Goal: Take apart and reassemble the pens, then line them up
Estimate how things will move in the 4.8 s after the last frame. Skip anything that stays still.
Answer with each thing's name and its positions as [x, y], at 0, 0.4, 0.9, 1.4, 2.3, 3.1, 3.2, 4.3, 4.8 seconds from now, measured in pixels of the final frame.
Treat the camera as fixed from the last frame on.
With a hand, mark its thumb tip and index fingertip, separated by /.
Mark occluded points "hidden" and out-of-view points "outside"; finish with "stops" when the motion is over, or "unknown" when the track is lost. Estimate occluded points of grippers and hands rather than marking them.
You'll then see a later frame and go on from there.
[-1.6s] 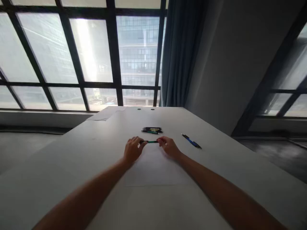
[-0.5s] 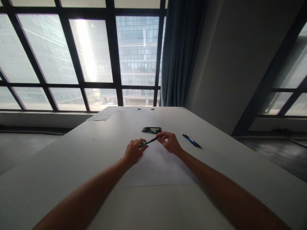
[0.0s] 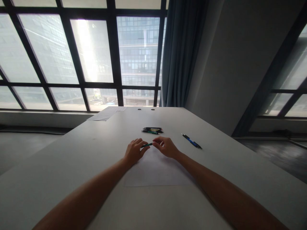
right hand: [153, 143]/[152, 142] [155, 145]/[153, 143] [162, 148]/[160, 146] [156, 144]/[157, 149] [153, 141]/[154, 146] [154, 141]/[155, 146] [154, 142]/[155, 149] [156, 146]/[155, 144] [161, 143]/[157, 141]

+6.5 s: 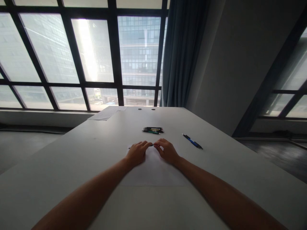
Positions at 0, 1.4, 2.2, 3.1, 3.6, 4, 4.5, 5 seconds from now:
green pen with black grip: [143, 146] [141, 147] [142, 147] [139, 147] [139, 147] [138, 143] [135, 143] [134, 143]
left hand: [144, 150]/[153, 146] [149, 148]/[149, 148] [149, 148]/[150, 148] [148, 149]/[148, 148] [147, 149]/[147, 149] [147, 147]/[151, 139] [149, 145]/[146, 145] [147, 144]/[146, 144]
right hand: [155, 145]/[153, 146] [155, 147]/[153, 147] [155, 147]/[154, 148] [164, 143]/[164, 144] [164, 143]/[164, 144] [157, 142]/[157, 142] [158, 144]/[158, 145] [161, 143]/[160, 144]

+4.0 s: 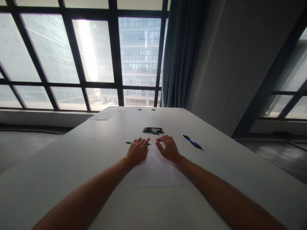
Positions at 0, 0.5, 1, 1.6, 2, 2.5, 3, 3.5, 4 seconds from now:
green pen with black grip: [138, 143] [135, 143] [134, 143] [131, 141] [134, 142] [139, 146] [139, 145] [140, 146] [136, 142]
thin pen ink refill: hidden [152, 144] [153, 143] [155, 144] [155, 145] [154, 145] [154, 145] [154, 145] [157, 139]
left hand: [147, 147]/[150, 139] [149, 145]/[146, 145] [147, 144]/[146, 144] [141, 143]/[143, 140] [137, 147]/[144, 137] [136, 147]/[143, 139] [136, 144]/[142, 140] [141, 146]/[144, 146] [141, 141]/[143, 139]
right hand: [157, 142]/[157, 142] [158, 144]/[158, 145] [161, 143]/[159, 144] [161, 145]/[161, 146] [163, 144]/[161, 143] [164, 143]/[162, 143] [159, 143]/[160, 142] [159, 146]/[158, 147] [164, 140]/[162, 141]

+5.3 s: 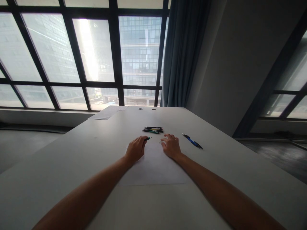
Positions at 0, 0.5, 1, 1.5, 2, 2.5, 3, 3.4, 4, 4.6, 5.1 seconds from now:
thin pen ink refill: [162, 140] [156, 142] [155, 143] [155, 143] [154, 143] [155, 143] [154, 144] [153, 145] hidden hidden hidden
small pen tip cone: hidden hidden hidden hidden hidden hidden hidden hidden hidden [161, 139] [154, 143]
left hand: [145, 142]/[148, 138] [146, 146]/[149, 144] stops
right hand: [163, 142]/[161, 140] [158, 140]/[157, 142] [156, 142]/[155, 145] [157, 143]/[155, 145] [156, 143]/[155, 146] [158, 142]/[157, 144] [156, 143]/[155, 145] [155, 144]/[154, 146] [157, 142]/[157, 137] [162, 140]/[160, 140] [156, 144]/[154, 144]

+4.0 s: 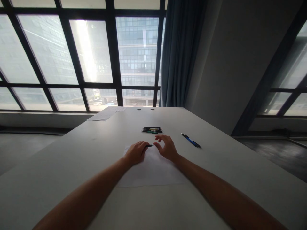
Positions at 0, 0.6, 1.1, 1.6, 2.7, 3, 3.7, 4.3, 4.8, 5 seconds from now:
green pen with black grip: [143, 146] [143, 146] [143, 146] [144, 146] [145, 146] [146, 147] [146, 147] [151, 141] [161, 141] [162, 143]
small pen tip cone: hidden [160, 140] [153, 144] [153, 144] [153, 146] [154, 146] [153, 146] hidden hidden hidden
left hand: [147, 148]/[149, 146] [147, 148]/[150, 146] [146, 147]/[149, 146] [147, 148]/[150, 146] [146, 148]/[150, 146] [147, 148]/[150, 147] [147, 149]/[151, 147] [146, 144]/[148, 141] [146, 145]/[144, 145] [143, 144]/[143, 147]
right hand: [156, 142]/[156, 138] [162, 140]/[159, 140] [155, 145]/[153, 144] [155, 145]/[153, 145] [153, 145]/[153, 146] [153, 147]/[152, 146] [153, 147]/[153, 148] [161, 139]/[160, 142] [155, 146]/[154, 143] [151, 151]/[157, 149]

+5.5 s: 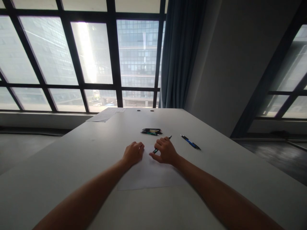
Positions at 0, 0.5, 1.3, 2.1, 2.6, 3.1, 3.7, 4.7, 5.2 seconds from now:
green pen with black grip: [162, 145] [166, 143] [166, 145] [161, 146] [153, 146] [157, 145] [195, 138] [195, 144] [195, 144]
left hand: [143, 146]/[143, 149] [143, 146]/[144, 149] [145, 149]/[145, 152] [148, 149]/[150, 145] [153, 162]/[156, 154] [145, 153]/[157, 150] [143, 151]/[148, 151] [142, 149]/[144, 150] [142, 149]/[144, 151]
right hand: [150, 154]/[157, 152] [155, 142]/[160, 147] [157, 151]/[158, 152] [159, 141]/[157, 135] [157, 143]/[153, 133] [157, 141]/[155, 132] [194, 137]/[193, 136] [177, 136]/[176, 136] [156, 136]/[154, 134]

